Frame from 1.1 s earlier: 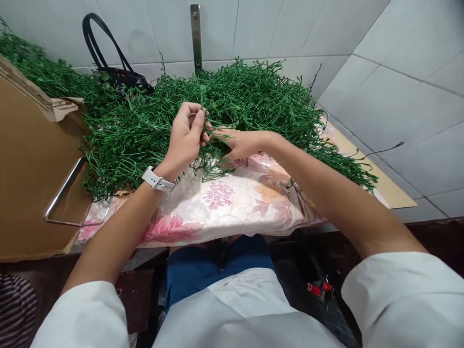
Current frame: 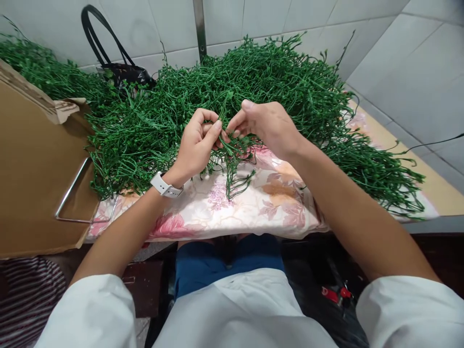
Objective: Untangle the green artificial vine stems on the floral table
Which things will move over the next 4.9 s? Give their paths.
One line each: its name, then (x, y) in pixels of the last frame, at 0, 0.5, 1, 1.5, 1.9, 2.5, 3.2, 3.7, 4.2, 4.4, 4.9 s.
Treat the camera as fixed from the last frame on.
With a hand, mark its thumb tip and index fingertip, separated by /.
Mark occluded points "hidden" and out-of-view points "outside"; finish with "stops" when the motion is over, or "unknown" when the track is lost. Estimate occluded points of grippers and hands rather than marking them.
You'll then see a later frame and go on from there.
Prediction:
small tangled bunch of green vine stems: (223, 128) (228, 126) (224, 138) (215, 124) (212, 121) (227, 124) (220, 124) (220, 126) (228, 127) (227, 125) (224, 119)
thin green vine stem: hidden hidden (235, 142) (264, 154) (315, 158) hidden hidden hidden hidden hidden hidden
left hand: (227, 121)/(217, 124) (234, 124)/(220, 130) (235, 128)/(216, 140) (221, 110)/(204, 127) (211, 106)/(212, 122) (233, 124)/(233, 129) (228, 114)/(221, 122) (229, 116)/(222, 124) (239, 129)/(223, 143) (244, 141)/(225, 149) (239, 126)/(218, 145)
right hand: (235, 105)/(234, 132) (222, 124)/(228, 133) (219, 142)/(230, 146) (238, 146)/(254, 150) (314, 147)/(322, 144) (238, 124)/(243, 114) (221, 132)/(229, 145) (226, 124)/(237, 128) (228, 130)/(242, 139) (235, 137)/(243, 144) (222, 131)/(241, 140)

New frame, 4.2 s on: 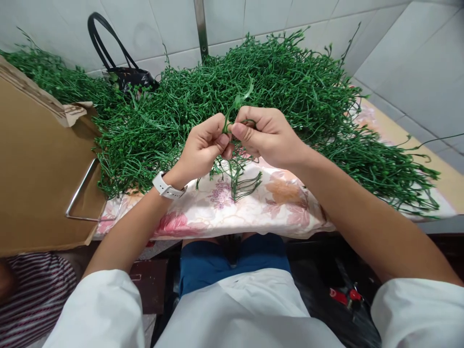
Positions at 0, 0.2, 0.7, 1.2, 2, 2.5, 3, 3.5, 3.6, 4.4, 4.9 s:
small tangled bunch of green vine stems: (228, 126) (228, 123) (225, 117) (215, 138) (221, 110) (204, 139) (205, 140) (202, 123) (202, 123) (205, 124) (206, 129)
left hand: (240, 127)/(224, 142) (245, 138)/(226, 147) (239, 124)/(220, 143) (236, 118)/(218, 154) (228, 110)/(213, 134) (201, 105)/(198, 119) (198, 84)/(206, 127) (224, 108)/(218, 120) (223, 108)/(218, 121) (220, 107)/(214, 131) (227, 105)/(215, 130)
right hand: (228, 128)/(243, 137) (234, 135)/(244, 142) (222, 129)/(242, 138) (238, 126)/(243, 145) (208, 139)/(232, 150) unknown

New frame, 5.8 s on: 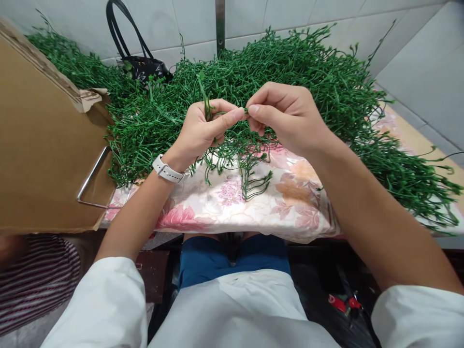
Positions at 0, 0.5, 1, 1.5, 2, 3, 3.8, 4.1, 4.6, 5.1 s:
small tangled bunch of green vine stems: (210, 116) (213, 118) (210, 116) (222, 121) (219, 118) (214, 117) (244, 108) (244, 103) (245, 102) (244, 115)
thin green vine stem: hidden (247, 114) (249, 100) (320, 132) (373, 161) hidden hidden hidden hidden hidden
left hand: (246, 108)/(233, 120) (248, 115)/(233, 128) (249, 105)/(239, 121) (247, 98)/(243, 127) (241, 97)/(242, 124) (213, 81)/(225, 99) (249, 110)/(244, 98) (238, 102)/(240, 97) (245, 111)/(243, 104) (242, 116)/(238, 121)
right hand: (242, 111)/(253, 119) (242, 106)/(253, 118) (255, 82)/(261, 99) (289, 86)/(306, 103) (365, 159)/(367, 160) (224, 125)/(239, 127) (273, 65)/(276, 83) (254, 88)/(261, 96) (243, 111)/(249, 103) (249, 115)/(252, 122)

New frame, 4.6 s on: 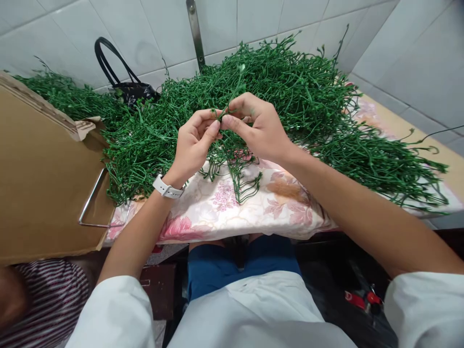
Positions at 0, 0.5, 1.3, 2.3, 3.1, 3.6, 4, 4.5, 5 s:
small tangled bunch of green vine stems: (222, 115) (222, 127) (223, 124) (218, 126) (224, 117) (144, 98) (163, 97) (166, 107) (216, 122)
left hand: (222, 124)/(222, 116) (221, 128)/(219, 133) (226, 122)/(221, 142) (226, 123)/(214, 125) (225, 131)/(217, 124) (163, 98)/(152, 107) (170, 107)/(166, 100) (175, 109)/(172, 104) (227, 128)/(218, 117)
right hand: (219, 124)/(226, 115) (223, 128)/(232, 132) (234, 106)/(239, 118) (213, 136)/(221, 130) (217, 140)/(230, 142) (261, 125)/(270, 131) (243, 117)/(248, 124) (253, 101)/(253, 100) (220, 113)/(232, 116)

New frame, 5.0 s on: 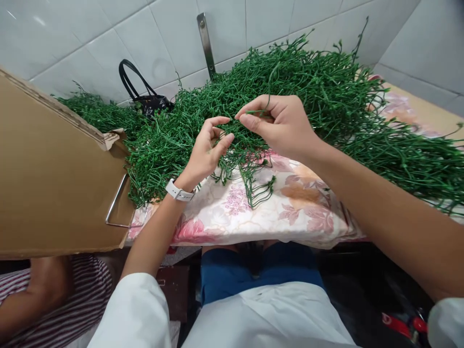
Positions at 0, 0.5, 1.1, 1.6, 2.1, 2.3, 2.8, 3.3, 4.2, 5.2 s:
small tangled bunch of green vine stems: (226, 129) (234, 130) (236, 127) (237, 133) (225, 125) (222, 124) (186, 120) (203, 115) (226, 123) (213, 124)
branched green vine stem: hidden hidden hidden hidden hidden hidden (283, 91) (272, 100) (243, 134) (244, 131)
left hand: (238, 134)/(229, 123) (242, 144)/(232, 125) (236, 138)/(239, 125) (238, 133)/(235, 137) (225, 127)/(222, 131) (226, 126)/(223, 133) (188, 103)/(186, 116) (214, 121)/(216, 121) (238, 132)/(235, 130) (233, 127)/(221, 131)
right hand: (230, 120)/(242, 123) (231, 126)/(244, 126) (237, 127)/(253, 126) (237, 151)/(247, 145) (234, 133)/(250, 134) (228, 134)/(247, 138) (272, 91)/(289, 92) (251, 113)/(273, 108) (223, 142)/(239, 151) (225, 136)/(237, 131)

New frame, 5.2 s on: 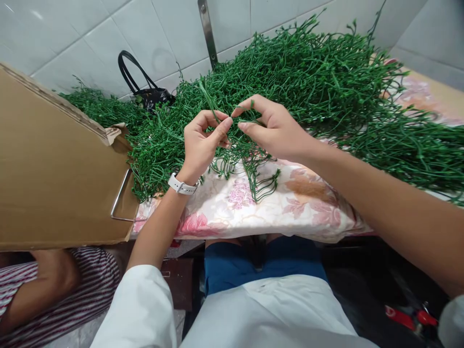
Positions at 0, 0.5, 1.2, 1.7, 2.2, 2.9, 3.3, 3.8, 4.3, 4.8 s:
small tangled bunch of green vine stems: (216, 114) (214, 116) (211, 112) (174, 105) (195, 111) (201, 121) (197, 118) (189, 107) (214, 114) (218, 115)
branched green vine stem: (248, 122) (244, 131) (242, 146) (230, 157) (256, 107) (246, 126) (242, 141) (289, 79) hidden hidden
left hand: (236, 117)/(225, 122) (232, 116)/(222, 119) (228, 117)/(220, 125) (186, 98)/(183, 113) (214, 107)/(210, 114) (229, 119)/(218, 124) (219, 115)/(209, 118) (200, 108)/(199, 104) (224, 120)/(224, 114) (226, 120)/(227, 118)
right hand: (229, 126)/(241, 122) (229, 141)/(248, 143) (239, 146)/(240, 155) (231, 161)/(238, 171) (242, 111)/(252, 120) (223, 125)/(249, 131) (221, 148)/(244, 150) (261, 103)/(291, 113) unknown

